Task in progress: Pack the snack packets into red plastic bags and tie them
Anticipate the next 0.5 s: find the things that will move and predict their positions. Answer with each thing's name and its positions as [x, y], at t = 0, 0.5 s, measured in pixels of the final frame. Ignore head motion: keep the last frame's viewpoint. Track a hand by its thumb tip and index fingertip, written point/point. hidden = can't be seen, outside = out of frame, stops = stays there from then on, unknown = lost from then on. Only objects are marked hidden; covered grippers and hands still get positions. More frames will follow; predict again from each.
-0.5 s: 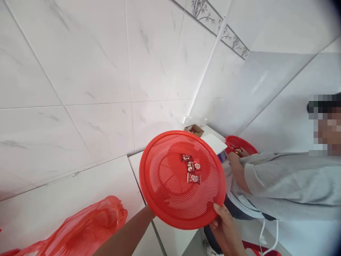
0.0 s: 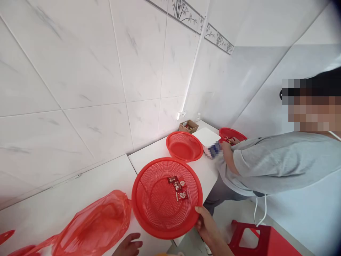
left hand: [143, 235]/[144, 233] outside

